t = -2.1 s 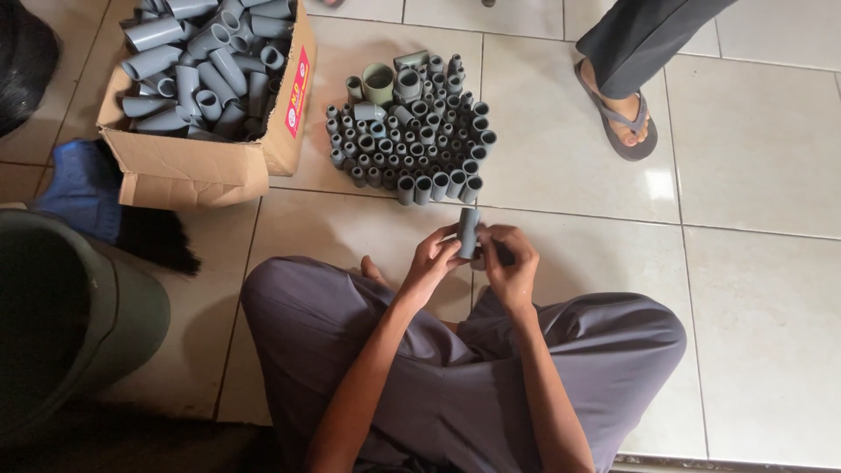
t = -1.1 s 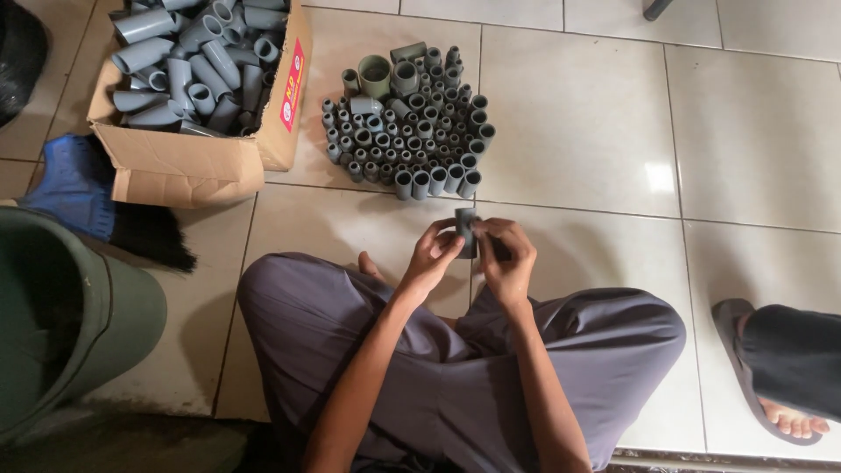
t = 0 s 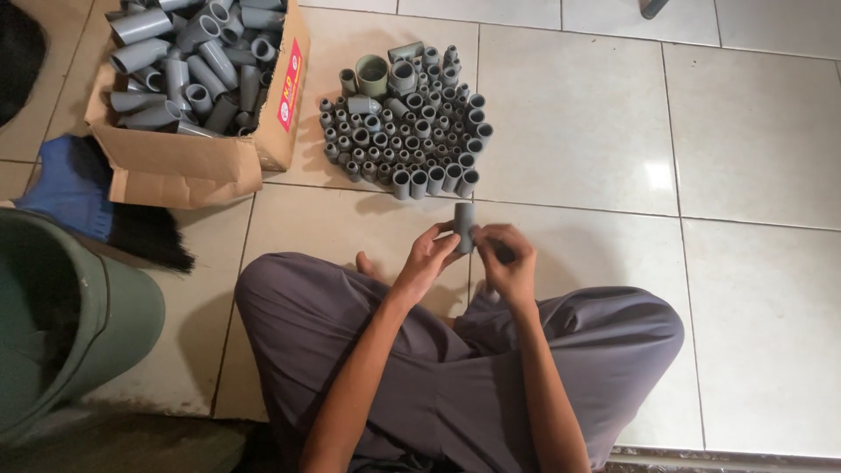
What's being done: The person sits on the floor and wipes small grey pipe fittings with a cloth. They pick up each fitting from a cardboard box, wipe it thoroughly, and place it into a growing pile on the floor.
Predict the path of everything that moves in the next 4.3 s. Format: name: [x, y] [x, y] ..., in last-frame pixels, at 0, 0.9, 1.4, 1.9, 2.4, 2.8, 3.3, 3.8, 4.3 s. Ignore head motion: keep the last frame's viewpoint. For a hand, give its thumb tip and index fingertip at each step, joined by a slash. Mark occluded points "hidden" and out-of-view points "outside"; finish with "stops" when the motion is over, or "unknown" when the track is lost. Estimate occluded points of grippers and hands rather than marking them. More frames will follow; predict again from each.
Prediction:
grey pipe fitting: [464, 227] [462, 222] [459, 225] [460, 224] [463, 233] [467, 239] [447, 225] [440, 225] [451, 222]
pinkish-grey cloth: [497, 252] [494, 251] [471, 261] [480, 266] [474, 269] [485, 265] [479, 270] [455, 273] [452, 296]
left hand: [459, 235]/[461, 222] [459, 238]/[453, 229] [455, 232]/[452, 222] [452, 226]/[464, 218] [457, 228]/[469, 222] [472, 249]/[474, 217] [450, 229]/[437, 204] [447, 228]/[427, 199] [445, 220]/[439, 198]
right hand: [477, 235]/[476, 236] [475, 230]/[476, 230] [468, 233]/[470, 232] [468, 235]/[472, 234] [477, 229]/[479, 227] [497, 225]/[496, 223] [472, 247]/[478, 238] [460, 248]/[451, 246] [452, 256]/[446, 266]

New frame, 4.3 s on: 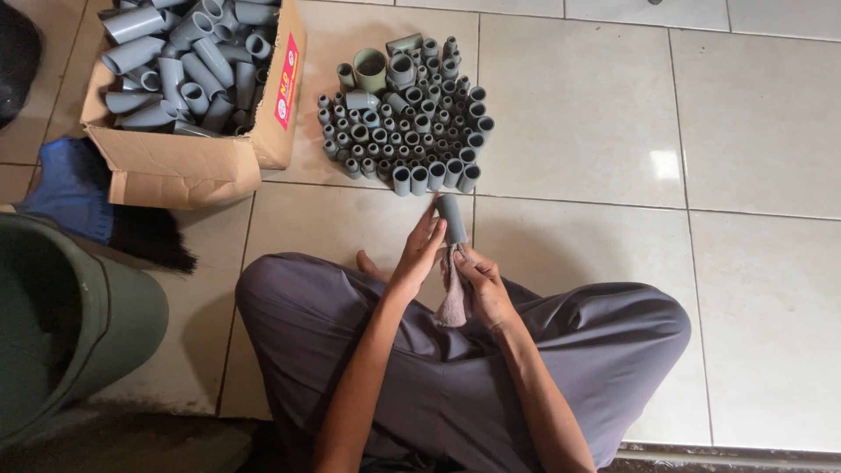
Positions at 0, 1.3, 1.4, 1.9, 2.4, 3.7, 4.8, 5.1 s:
left hand: [445, 217]/[439, 194] [441, 233]/[441, 223] [444, 231]/[450, 221] [462, 244]/[452, 219] [449, 242]/[437, 226] [458, 242]/[447, 215] [456, 247]/[435, 204] [458, 238]/[443, 215]

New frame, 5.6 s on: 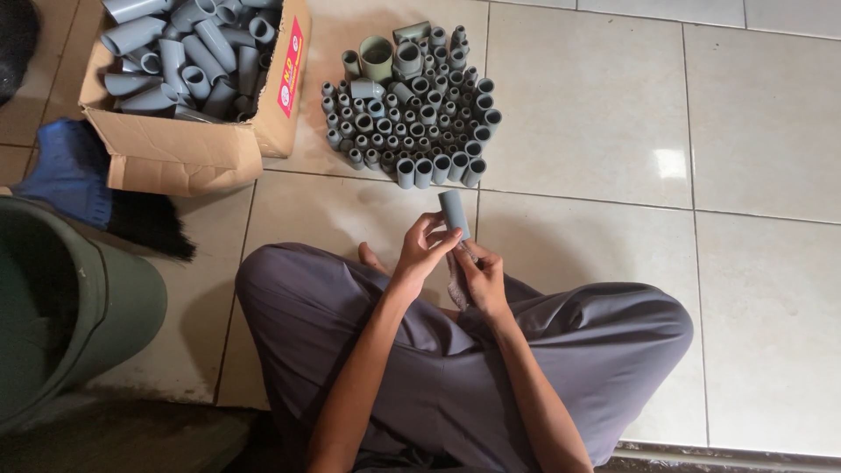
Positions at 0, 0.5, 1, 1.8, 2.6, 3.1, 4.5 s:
pinkish-grey cloth: [457, 281] [457, 284] [481, 293] [493, 277] [480, 270] [466, 291] [478, 299]
left hand: [462, 230]/[450, 215] [460, 230]/[453, 214] [456, 222]/[449, 202] [467, 242]/[461, 205] [470, 232]/[444, 194] [461, 232]/[441, 186] [469, 235]/[463, 202]
right hand: [456, 245]/[454, 263] [459, 244]/[456, 258] [471, 250]/[473, 263] [489, 236]/[482, 234] [472, 244]/[481, 241] [463, 251]/[460, 273] [470, 250]/[471, 272]

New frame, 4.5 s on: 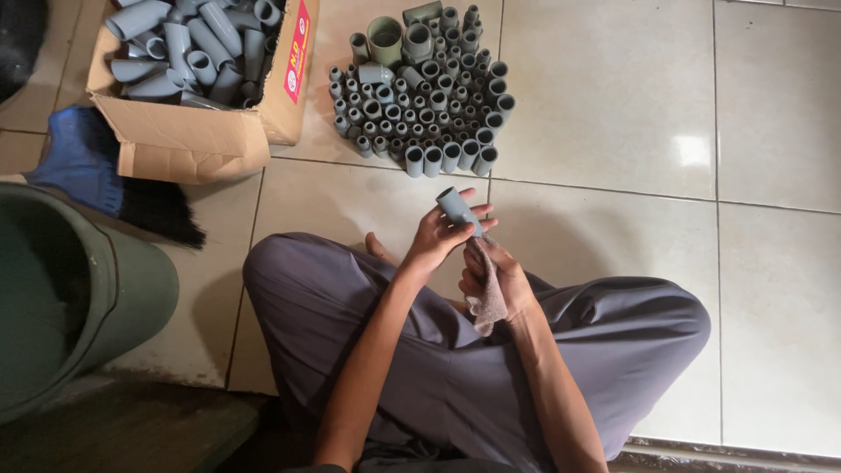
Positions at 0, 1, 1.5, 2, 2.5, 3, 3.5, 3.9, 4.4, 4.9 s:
grey pipe fitting: [459, 212] [459, 207] [467, 206] [468, 208] [466, 206] [470, 214] [464, 216] [443, 199] [381, 165] [394, 163]
pinkish-grey cloth: [486, 292] [460, 276] [464, 276] [465, 281] [466, 280] [473, 288] [479, 291] [474, 281] [475, 274] [474, 273]
left hand: [479, 225]/[473, 191] [472, 224]/[460, 202] [469, 215]/[463, 196] [458, 210]/[460, 212] [468, 220]/[462, 207] [471, 230]/[469, 201] [474, 232]/[462, 198] [456, 214]/[438, 188] [389, 180]/[370, 159] [403, 177]/[380, 157]
right hand: [478, 242]/[479, 264] [464, 233]/[457, 236] [471, 233]/[463, 241] [472, 233]/[465, 240] [467, 235]/[463, 239] [471, 243]/[474, 253] [471, 245]/[471, 259] [468, 243]/[469, 254] [478, 240]/[480, 247] [477, 238]/[477, 247]

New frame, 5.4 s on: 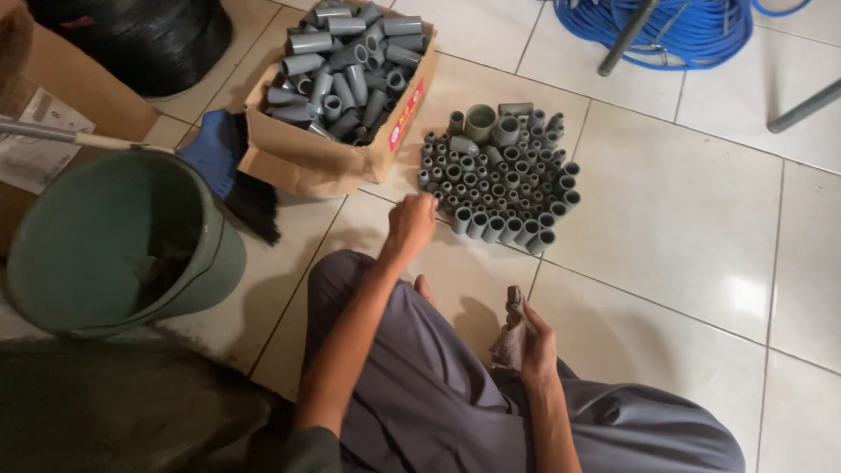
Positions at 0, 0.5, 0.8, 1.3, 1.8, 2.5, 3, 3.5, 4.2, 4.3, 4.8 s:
grey pipe fitting: [396, 80] [396, 80] [396, 80] [409, 68] [489, 239] [515, 293] [518, 295] [520, 291] [515, 283] [520, 289] [521, 279]
pinkish-grey cloth: [510, 335] [508, 333] [506, 327] [506, 329] [515, 326] [537, 307] [540, 309] [528, 326] [527, 333] stops
left hand: [436, 201]/[431, 208] [395, 103]/[388, 90] [389, 95]/[401, 61] [407, 79]/[410, 50] [487, 226]/[478, 205] [517, 281]/[520, 262] [519, 290]/[519, 266] [519, 295]/[511, 283] [517, 288]/[511, 273] [522, 292]/[518, 280] [518, 287]/[515, 263]
right hand: [524, 304]/[518, 311] [521, 301]/[508, 305] [519, 299]/[505, 300] [517, 299]/[505, 301] [542, 295]/[521, 280] [532, 288]/[541, 287] [536, 289]/[542, 286] [535, 289]/[538, 286] [529, 293]/[533, 294] [541, 287]/[540, 288] [531, 291]/[532, 292]

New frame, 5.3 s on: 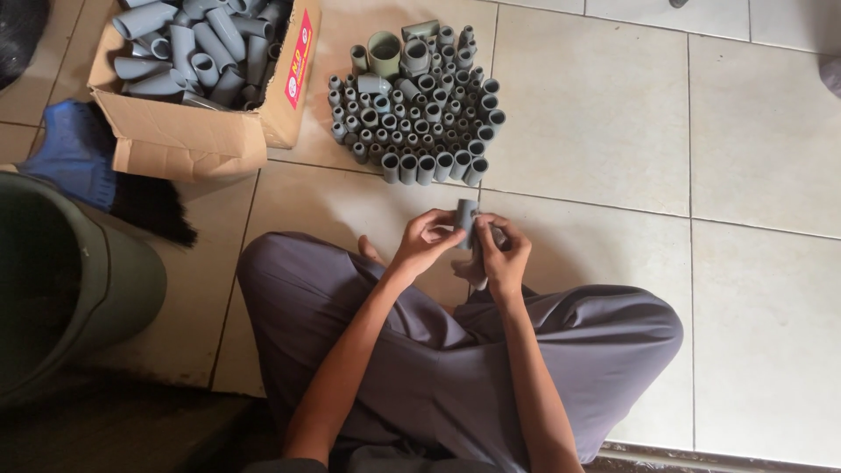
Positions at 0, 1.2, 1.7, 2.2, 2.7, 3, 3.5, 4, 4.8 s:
left hand: [467, 233]/[461, 217] [460, 236]/[451, 205] [468, 242]/[458, 217] [467, 240]/[456, 224] [471, 238]/[470, 225] [472, 238]/[465, 215] [459, 223]/[456, 212] [457, 224]/[449, 205] [471, 232]/[471, 217]
right hand: [479, 218]/[479, 217] [476, 225]/[475, 224] [483, 215]/[484, 215] [474, 218]/[475, 217] [485, 213]/[485, 214] [477, 217]/[477, 216] [475, 228]/[476, 226] [467, 230]/[469, 229] [484, 218]/[484, 219]

